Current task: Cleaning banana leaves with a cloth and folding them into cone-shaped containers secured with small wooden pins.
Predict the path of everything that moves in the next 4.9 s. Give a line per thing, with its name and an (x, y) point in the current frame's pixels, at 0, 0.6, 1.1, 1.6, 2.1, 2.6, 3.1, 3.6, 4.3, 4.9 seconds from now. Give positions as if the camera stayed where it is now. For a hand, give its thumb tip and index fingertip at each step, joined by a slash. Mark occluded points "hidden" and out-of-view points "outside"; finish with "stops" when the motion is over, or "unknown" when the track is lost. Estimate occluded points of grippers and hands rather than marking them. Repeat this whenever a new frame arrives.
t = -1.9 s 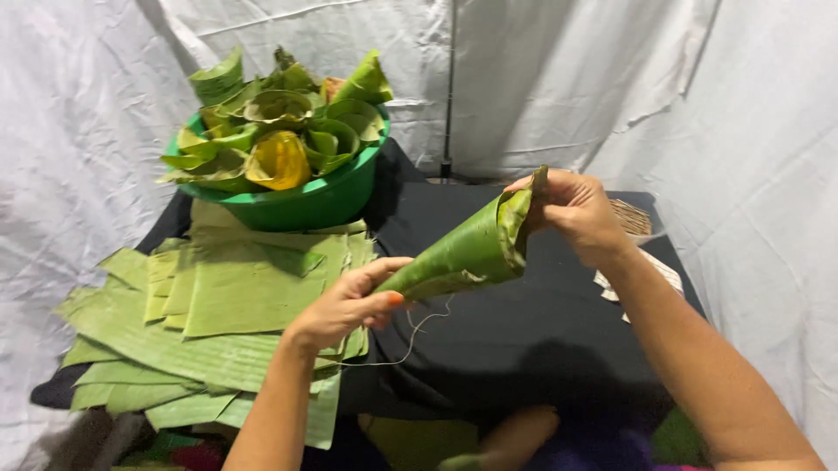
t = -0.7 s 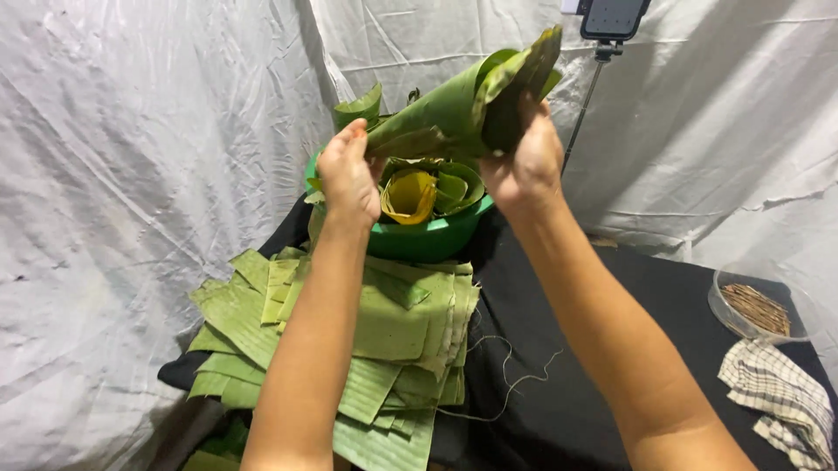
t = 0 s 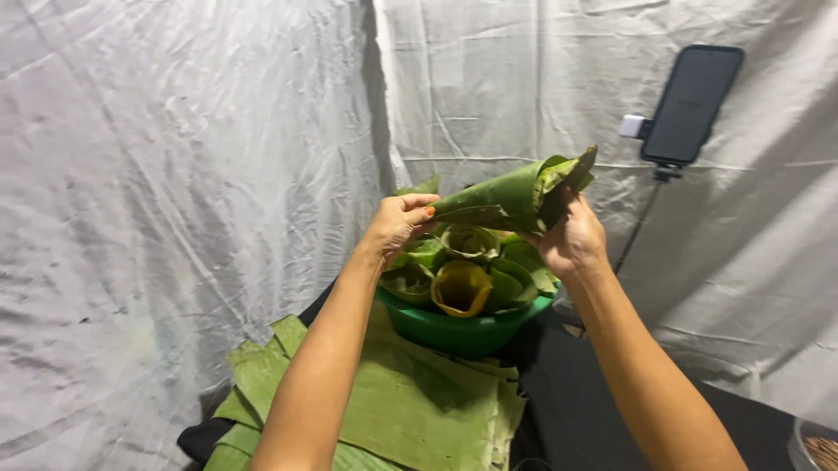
rolled green banana leaf cone: (511, 200) (443, 174) (429, 168) (404, 189) (403, 178) (396, 177) (395, 206) stops
left hand: (433, 209)/(435, 197) (399, 223)/(409, 215) (411, 276)/(419, 278) (372, 256)/(373, 225) (363, 268)/(388, 251) (391, 280)/(395, 288) (397, 275)/(394, 270) (393, 260)/(380, 245) (386, 289)/(368, 266) (342, 386)/(328, 361)
right hand: (566, 180)/(565, 170) (481, 157)/(476, 153) (468, 138)/(462, 139) (429, 171)/(424, 168) (429, 163)/(426, 165) (422, 167)/(418, 165) (399, 214)/(409, 212) (506, 237)/(497, 228) (540, 325)/(541, 305) (433, 436)/(439, 390)

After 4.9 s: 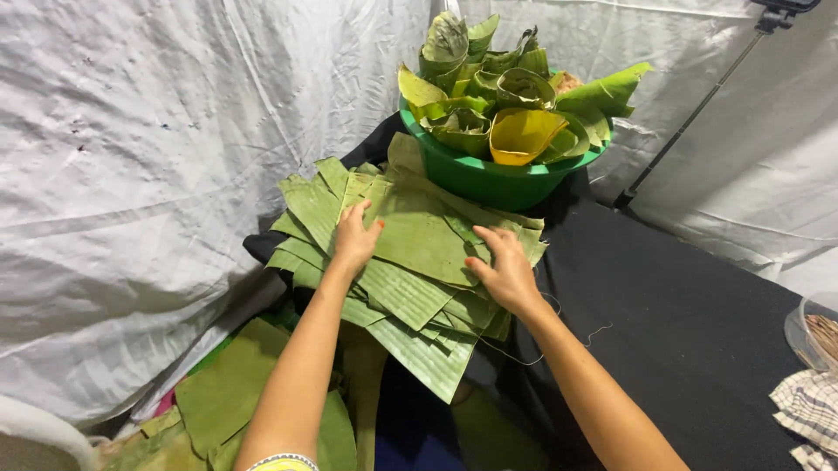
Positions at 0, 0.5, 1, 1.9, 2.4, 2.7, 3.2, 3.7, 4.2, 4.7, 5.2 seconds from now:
flat rectangular banana leaf piece: (426, 235) (423, 232) (448, 242) (583, 283) (665, 324) (678, 341) (685, 351) stops
white checkered cloth: (809, 412) (809, 412) (809, 412) (809, 412) (809, 412) (809, 412) (812, 405) (673, 346) (653, 322) (650, 332) (660, 343)
left hand: (384, 224)/(370, 202) (385, 232)/(375, 225) (386, 223)/(386, 198) (512, 263)/(536, 250) (593, 311)/(610, 296) (603, 332)/(610, 309) (627, 337)/(628, 309) stops
right hand: (465, 261)/(474, 227) (464, 251)/(474, 234) (515, 232)/(512, 240) (652, 281)/(644, 282) (741, 314)/(735, 314) (756, 336)/(757, 328) (827, 421)/(819, 395) (681, 363)/(659, 339) (661, 336)/(638, 313) (656, 348)/(635, 322) (675, 357)/(650, 334)

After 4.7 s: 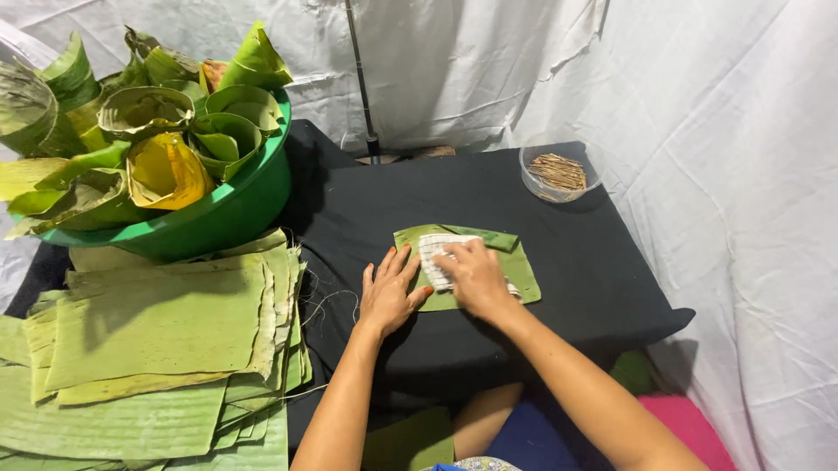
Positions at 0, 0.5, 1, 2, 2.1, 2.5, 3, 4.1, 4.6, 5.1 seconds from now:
white checkered cloth: (450, 259) (462, 262) (468, 242) (504, 243) (470, 263) (507, 228) (502, 229) (502, 239) (499, 237) (468, 257)
left hand: (431, 289)/(417, 257) (431, 287)/(419, 255) (432, 288)/(419, 256) (432, 286)/(421, 254) (432, 287)/(420, 254) (433, 287)/(421, 254) (433, 287)/(420, 254) (432, 285)/(420, 252) (433, 285)/(422, 253) (488, 273)/(474, 239)
right hand: (459, 271)/(434, 261) (475, 268)/(450, 262) (472, 248)/(451, 240) (514, 257)/(491, 244) (485, 274)/(458, 269) (512, 232)/(493, 225) (511, 236)/(491, 229) (509, 247)/(485, 237) (504, 244)/(483, 234) (507, 262)/(495, 240)

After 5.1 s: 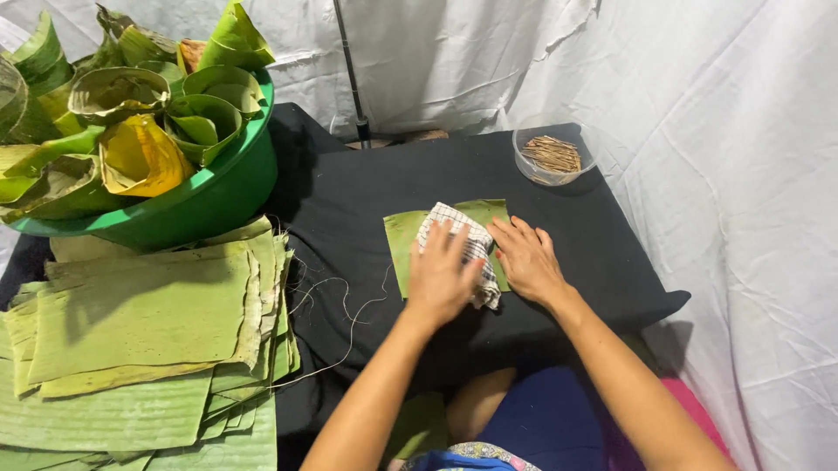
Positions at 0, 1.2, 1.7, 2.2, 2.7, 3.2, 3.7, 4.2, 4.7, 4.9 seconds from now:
white checkered cloth: (460, 246) (427, 239) (430, 239) (400, 241) (382, 257) (454, 257) (527, 222) (554, 253) (604, 265) (608, 223)
left hand: (481, 262)/(466, 228) (413, 269)/(427, 242) (440, 267)/(451, 240) (412, 273)/(425, 242) (379, 290)/(404, 263) (418, 262)/(419, 224) (401, 267)/(394, 241) (415, 269)/(395, 240) stops

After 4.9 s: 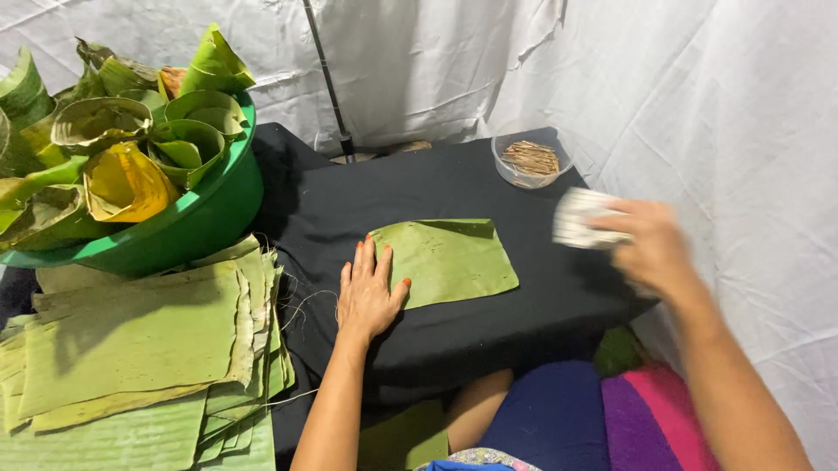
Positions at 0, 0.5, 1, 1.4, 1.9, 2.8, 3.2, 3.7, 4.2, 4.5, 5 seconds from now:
flat rectangular banana leaf piece: (444, 263) (444, 263) (444, 263) (444, 263) (441, 259) (430, 260) stops
white checkered cloth: (589, 220) (448, 123) (430, 138) (448, 253) (567, 224) (567, 224) (542, 217) (469, 233) (478, 227) (472, 246) (470, 228)
left hand: (405, 281)/(385, 247) (408, 280)/(385, 245) (410, 276)/(389, 247) (407, 273)/(383, 244) (381, 249)/(365, 217) (363, 284)/(384, 283) (411, 275)/(401, 247) (408, 274)/(400, 246) (407, 273)/(401, 245) (407, 271)/(401, 243) (396, 261)/(391, 231)
right hand: (627, 251)/(587, 225) (459, 138)/(438, 131) (462, 146)/(433, 144) (486, 252)/(455, 253) (526, 256)/(513, 218) (532, 251)/(520, 233) (569, 235)/(532, 220) (483, 243)/(459, 232) (481, 233)/(460, 226) (480, 259)/(457, 248) (489, 238)/(463, 222)

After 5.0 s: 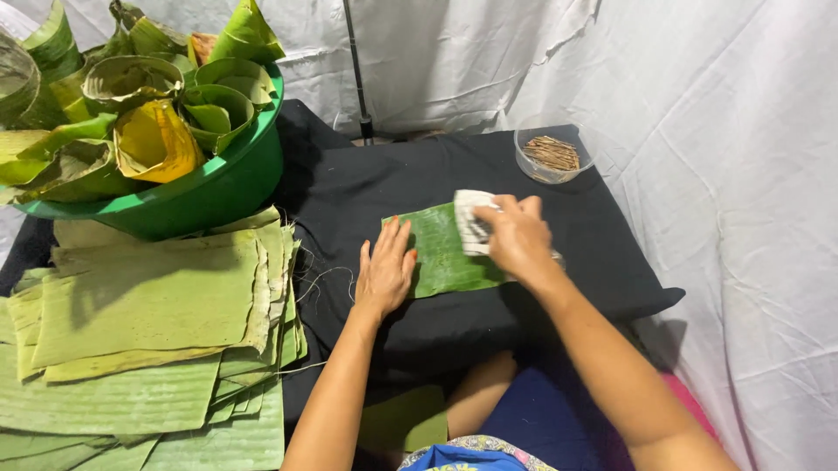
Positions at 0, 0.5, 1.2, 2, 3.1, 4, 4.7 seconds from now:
flat rectangular banana leaf piece: (448, 249) (448, 249) (448, 249) (448, 249) (448, 249) (438, 202) (430, 253)
white checkered cloth: (484, 225) (445, 244) (416, 233) (390, 241) (549, 213) (572, 226) (572, 226)
left hand: (411, 252)/(407, 223) (475, 261)/(464, 229) (422, 255)/(436, 230) (407, 262)/(407, 228) (396, 249)/(387, 229) (380, 230)/(389, 229) (419, 265)/(402, 237)
right hand: (503, 236)/(478, 219) (487, 243)/(474, 224) (484, 245)/(471, 223) (481, 246)/(469, 226) (551, 242)/(537, 221) (505, 203)/(491, 206) (446, 248)/(446, 217)

